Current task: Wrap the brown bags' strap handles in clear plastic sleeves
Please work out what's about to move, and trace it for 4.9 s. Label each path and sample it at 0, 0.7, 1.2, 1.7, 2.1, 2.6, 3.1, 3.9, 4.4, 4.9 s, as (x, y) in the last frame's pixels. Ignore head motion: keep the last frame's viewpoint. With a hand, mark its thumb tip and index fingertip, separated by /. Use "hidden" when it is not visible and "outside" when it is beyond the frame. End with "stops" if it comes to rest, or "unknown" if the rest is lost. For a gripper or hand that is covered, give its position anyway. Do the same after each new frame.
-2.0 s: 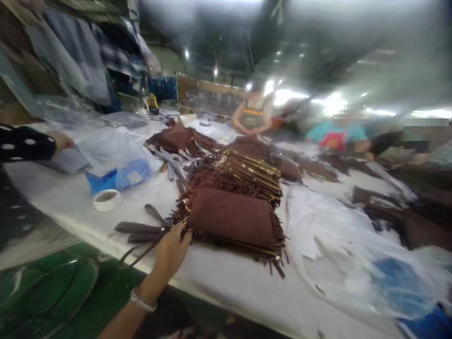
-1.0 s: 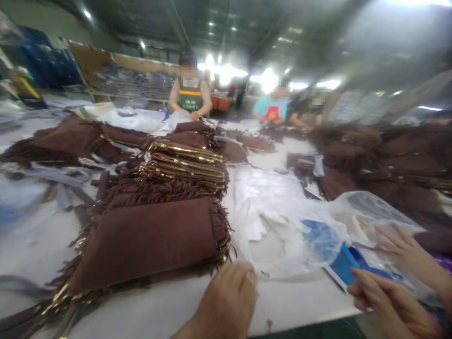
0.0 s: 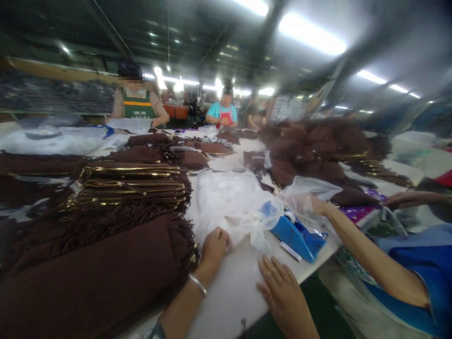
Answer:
clear plastic sleeve: (237, 235) (234, 326) outside outside outside outside outside outside outside outside
left hand: (226, 233)/(228, 242) (235, 333)/(235, 294) outside unknown
right hand: (260, 286)/(257, 265) (245, 323)/(242, 322) outside outside outside outside outside outside outside outside

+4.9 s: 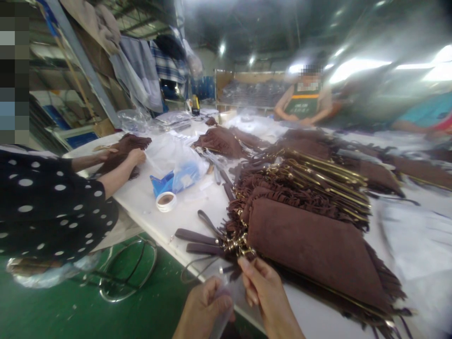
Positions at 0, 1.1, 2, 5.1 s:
clear plastic sleeve: (222, 294) (234, 292) (249, 277) (257, 284)
brown bag wrist strap: (236, 273) (238, 281) (248, 270) (257, 279)
left hand: (234, 298)/(232, 300) (238, 269)/(239, 290) (243, 261)/(245, 261) (253, 267)/(250, 270)
right hand: (243, 258)/(248, 276) (250, 270)/(246, 283) (257, 264)/(256, 280) unknown

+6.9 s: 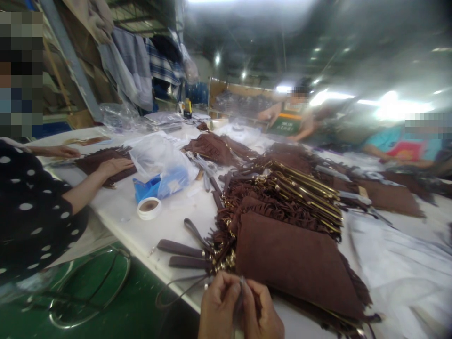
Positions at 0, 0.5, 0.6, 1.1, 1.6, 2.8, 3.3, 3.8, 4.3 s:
clear plastic sleeve: (239, 303) (238, 303) (238, 303) (234, 307) (238, 312) (240, 312) (237, 310) (240, 308) (243, 306)
brown bag wrist strap: (240, 297) (239, 296) (239, 296) (238, 297) (242, 303) (242, 306) (239, 305) (241, 303) (243, 301)
right hand: (247, 287)/(244, 285) (245, 288)/(243, 284) (244, 287)/(243, 282) (247, 291)/(239, 293) (247, 295)/(246, 300) (253, 296)/(244, 287) (248, 288)/(243, 292) (249, 286)/(247, 293) (245, 281)/(245, 291)

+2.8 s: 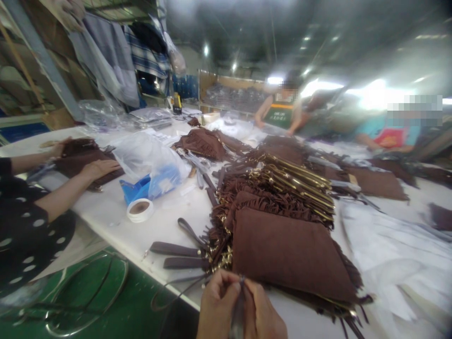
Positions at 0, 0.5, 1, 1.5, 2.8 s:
clear plastic sleeve: (238, 308) (235, 306) (238, 304) (240, 301) (222, 302)
brown bag wrist strap: (239, 301) (236, 301) (239, 298) (240, 297) (224, 299)
right hand: (250, 291)/(241, 282) (245, 283)/(240, 287) (246, 281)/(244, 288) (241, 276)/(242, 286) (244, 286)/(238, 287)

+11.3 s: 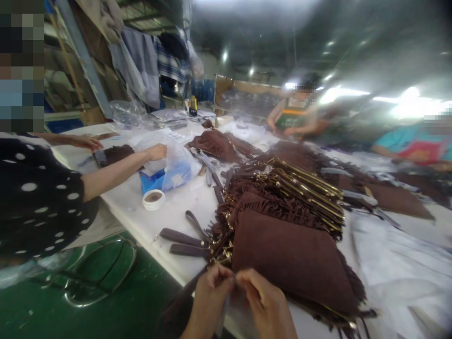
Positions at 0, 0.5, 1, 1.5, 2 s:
clear plastic sleeve: (227, 301) (231, 304) (231, 303) (240, 305) (240, 307)
brown bag wrist strap: (228, 298) (231, 299) (231, 301) (240, 302) (240, 305)
left hand: (234, 278)/(233, 281) (235, 287)/(235, 283) unknown
right hand: (244, 284)/(238, 291) (245, 284)/(238, 286) (252, 286)/(243, 275) (251, 281)/(247, 279) (248, 293)/(237, 290)

